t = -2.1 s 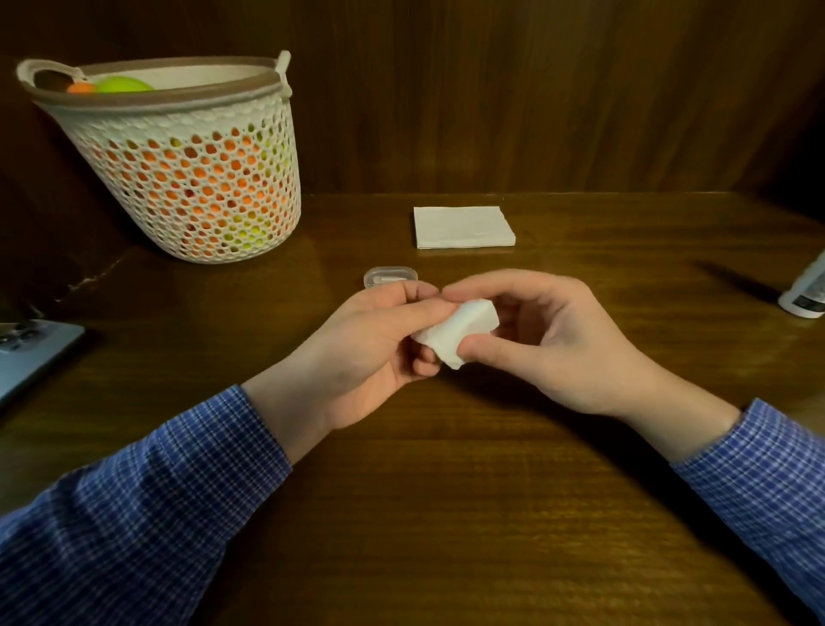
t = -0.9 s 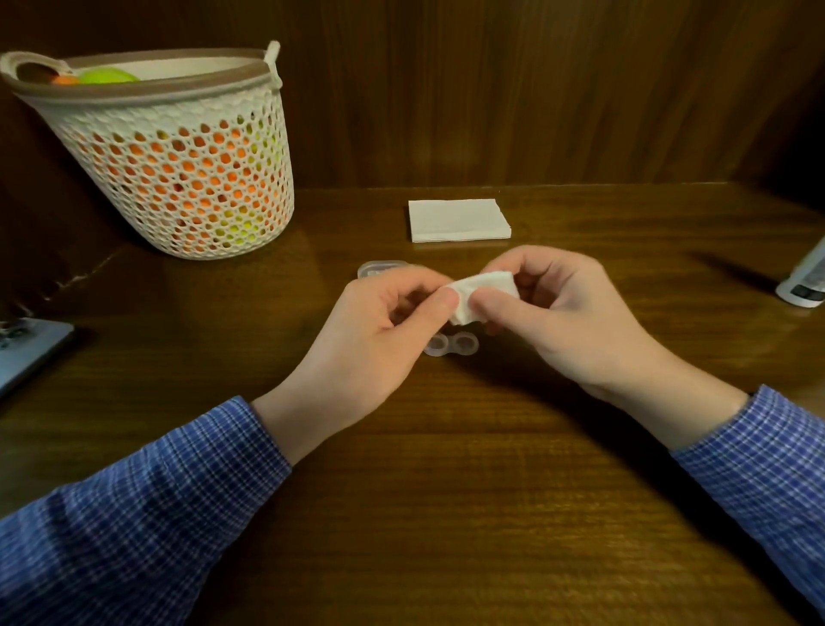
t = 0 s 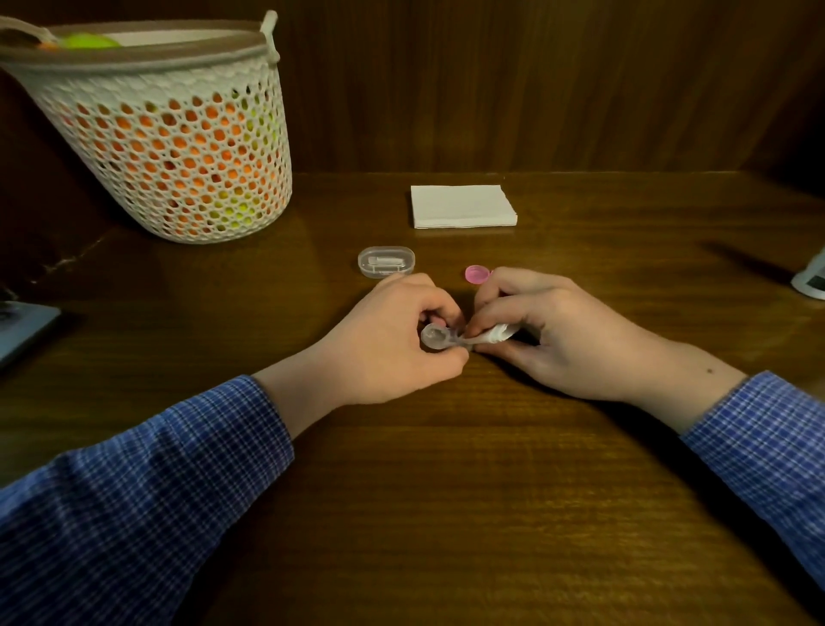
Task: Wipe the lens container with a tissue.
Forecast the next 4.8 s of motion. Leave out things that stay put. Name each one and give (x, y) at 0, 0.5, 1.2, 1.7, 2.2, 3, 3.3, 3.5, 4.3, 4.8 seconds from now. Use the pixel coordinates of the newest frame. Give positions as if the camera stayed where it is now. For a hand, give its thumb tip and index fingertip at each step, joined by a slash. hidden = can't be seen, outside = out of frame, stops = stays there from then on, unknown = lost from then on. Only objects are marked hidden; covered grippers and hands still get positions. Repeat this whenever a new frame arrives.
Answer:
small folded white tissue: (494, 334) (509, 302) (505, 298) (493, 314) (496, 319) (508, 302) (499, 327) (494, 319) (506, 273) (494, 303)
clear two-well lens container: (447, 337) (458, 280) (460, 283) (460, 293) (456, 292) (469, 282) (461, 321) (459, 322) (466, 297) (461, 301)
left hand: (467, 350)/(469, 330) (463, 306)/(487, 281) (458, 307)/(487, 294) (460, 301)/(488, 311) (459, 311)/(475, 315) (449, 261)/(477, 293) (454, 307)/(483, 304) (451, 320)/(477, 302) (462, 300)/(485, 272) (456, 294)/(488, 288)
right hand: (478, 348)/(458, 340) (486, 303)/(469, 288) (475, 307)/(460, 300) (491, 304)/(461, 290) (472, 324)/(453, 317) (489, 307)/(474, 295) (482, 321)/(464, 311) (478, 320)/(454, 305) (489, 288)/(471, 282) (483, 303)/(463, 282)

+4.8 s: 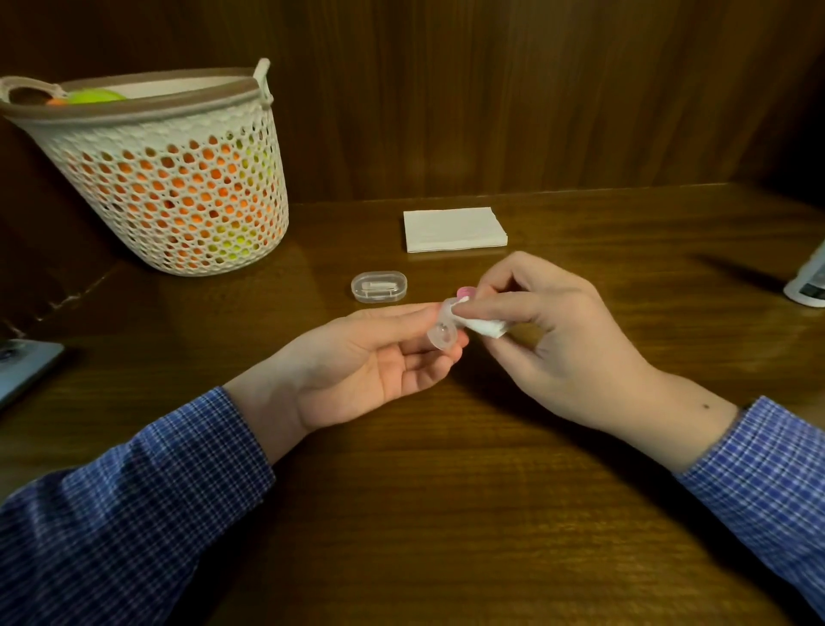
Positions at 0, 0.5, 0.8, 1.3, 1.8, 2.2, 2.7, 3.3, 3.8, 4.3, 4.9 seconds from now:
small folded white tissue: (481, 324) (493, 319) (470, 333) (476, 342) (496, 291) (473, 313) (480, 332) (484, 337) (472, 326) (484, 324) (493, 327)
clear two-well lens container: (446, 324) (449, 333) (442, 317) (446, 308) (439, 300) (439, 302) (440, 309) (441, 309) (440, 306) (453, 323) (449, 319)
left hand: (442, 317)/(474, 309) (445, 326)/(481, 325) (439, 310)/(469, 307) (439, 320)/(468, 302) (434, 305)/(465, 295) (439, 315)/(469, 298) (445, 331)/(464, 320) (441, 334)/(462, 323) (443, 326)/(466, 321) (458, 350)/(471, 317) (456, 350)/(470, 322)
right hand: (471, 324)/(450, 304) (466, 330)/(450, 319) (456, 328)/(431, 312) (450, 342)/(434, 331) (480, 302)/(474, 293) (467, 315)/(465, 288) (466, 323)/(455, 314) (463, 331)/(454, 321) (465, 329)/(447, 305) (458, 332)/(469, 328) (455, 328)/(469, 325)

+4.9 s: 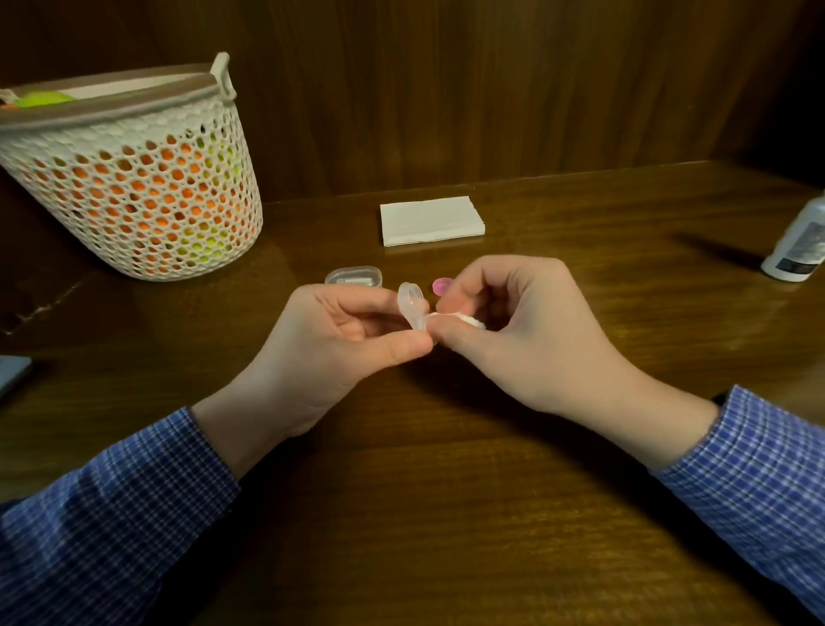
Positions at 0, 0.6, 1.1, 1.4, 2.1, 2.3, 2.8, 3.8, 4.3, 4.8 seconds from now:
small folded white tissue: (460, 319) (461, 315) (449, 299) (456, 287) (459, 298) (471, 275) (458, 293) (442, 318) (445, 319) (456, 302)
clear two-well lens container: (415, 312) (417, 332) (424, 333) (434, 310) (424, 284) (411, 288) (428, 313) (408, 333) (410, 339) (423, 294)
left hand: (422, 344)/(438, 315) (411, 288)/(433, 319) (418, 327)/(429, 296) (402, 292)/(431, 284) (416, 309)/(446, 297) (408, 303)/(424, 277) (422, 344)/(445, 297) (418, 305)/(443, 331) (416, 313)/(450, 318) (410, 306)/(437, 302)
right hand: (422, 322)/(435, 318) (433, 313)/(435, 312) (424, 298)/(435, 325) (435, 284)/(442, 314) (434, 295)/(437, 294) (447, 272)/(447, 273) (437, 294)/(442, 319) (427, 323)/(427, 312) (428, 323)/(427, 312) (428, 302)/(434, 310)

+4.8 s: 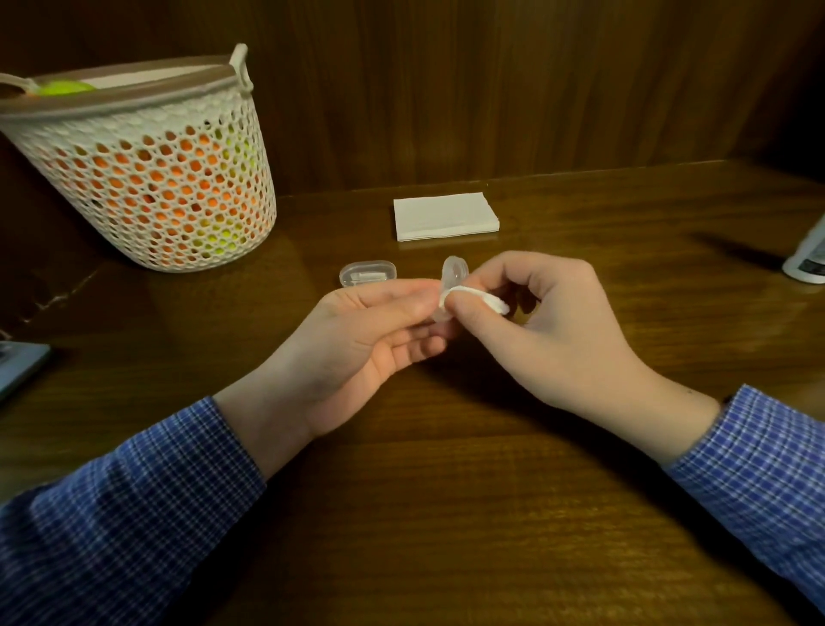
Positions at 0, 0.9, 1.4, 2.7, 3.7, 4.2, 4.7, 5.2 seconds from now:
small folded white tissue: (476, 297) (513, 267) (513, 273) (466, 282) (483, 287) (482, 286) (484, 290) (482, 263)
clear two-well lens container: (450, 287) (416, 337) (421, 352) stops
pink round cap: hidden hidden (472, 285) (430, 299) (442, 304) (439, 300) (442, 302) (394, 263)
left hand: (429, 300)/(455, 297) (401, 318)/(427, 330) (402, 325)/(425, 330) (426, 299)/(458, 291) (428, 305)/(459, 297) (425, 305)/(452, 288) (424, 306)/(451, 296) (390, 275)/(405, 243)
right hand: (447, 296)/(452, 305) (468, 271)/(486, 277) (457, 290)/(467, 286) (456, 295)/(453, 277) (436, 296)/(439, 291) (435, 295)/(440, 292) (434, 292)/(438, 291) (475, 267)/(477, 262)

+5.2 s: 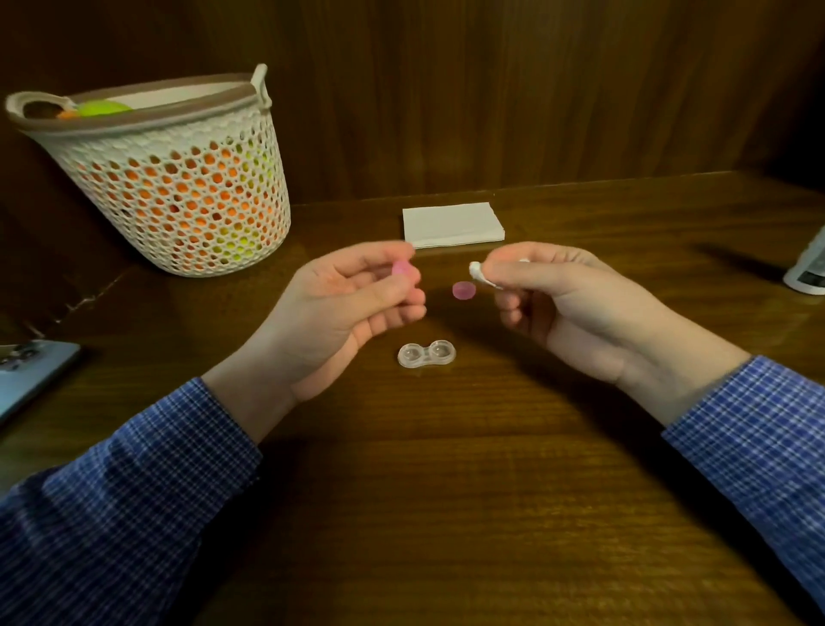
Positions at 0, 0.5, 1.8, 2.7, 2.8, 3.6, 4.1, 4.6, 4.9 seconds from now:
small folded white tissue: (485, 272) (488, 287) (490, 279) (449, 269) (455, 273) (461, 325) (458, 291) (472, 297) (477, 284)
pink round cap: (402, 271) (381, 310) hidden hidden hidden (387, 316) stops
pink round cap: (464, 290) (464, 290) (430, 268) (417, 287) (419, 288) (436, 310) (430, 307) (436, 306) (438, 289)
left hand: (399, 282)/(413, 252) (393, 325)/(394, 289) (392, 273)/(416, 274) (406, 274)/(436, 292) (408, 277)/(438, 294) (435, 316)/(443, 278) (420, 285)/(447, 312) (434, 316)/(441, 282) (430, 307)/(431, 263)
right hand: (478, 275)/(480, 271) (486, 287)/(479, 277) (426, 276)/(430, 260) (455, 269)/(437, 263) (447, 278)/(437, 261) (430, 312)/(409, 318) (433, 290)/(431, 295) (427, 303)/(423, 310) (433, 286)/(427, 302)

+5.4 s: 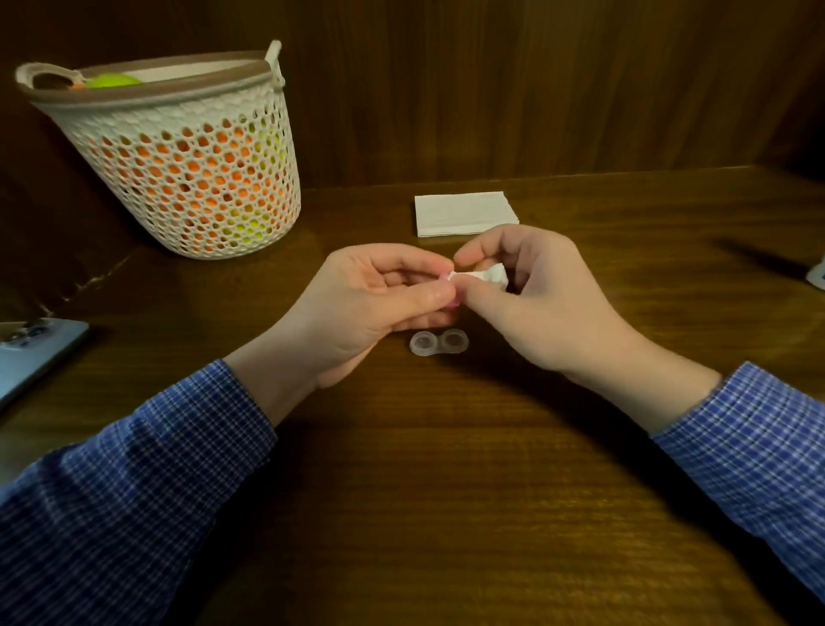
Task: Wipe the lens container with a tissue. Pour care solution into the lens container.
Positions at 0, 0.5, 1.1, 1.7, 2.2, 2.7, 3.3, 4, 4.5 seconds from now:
small folded white tissue: (483, 275) (530, 253) (480, 244) (339, 281) (340, 263) (323, 267) stops
white care solution bottle: (817, 275) (817, 275) (817, 275) (817, 275) (817, 275) (817, 275) outside (488, 276) (473, 376)
left hand: (439, 298)/(454, 269) (466, 280)/(467, 269) (460, 251)/(460, 235) (314, 285)/(324, 278) (337, 256)/(333, 254) (602, 231)/(617, 231) (738, 277)/(746, 287) (468, 189)/(484, 213) (459, 324)/(461, 327)
right hand: (446, 279)/(451, 268) (512, 239)/(514, 238) (486, 251)/(483, 242) (425, 333)/(415, 316) (525, 329)/(511, 324) (798, 269)/outside (804, 247)/outside (445, 309)/(456, 278) (442, 404)/(448, 372)

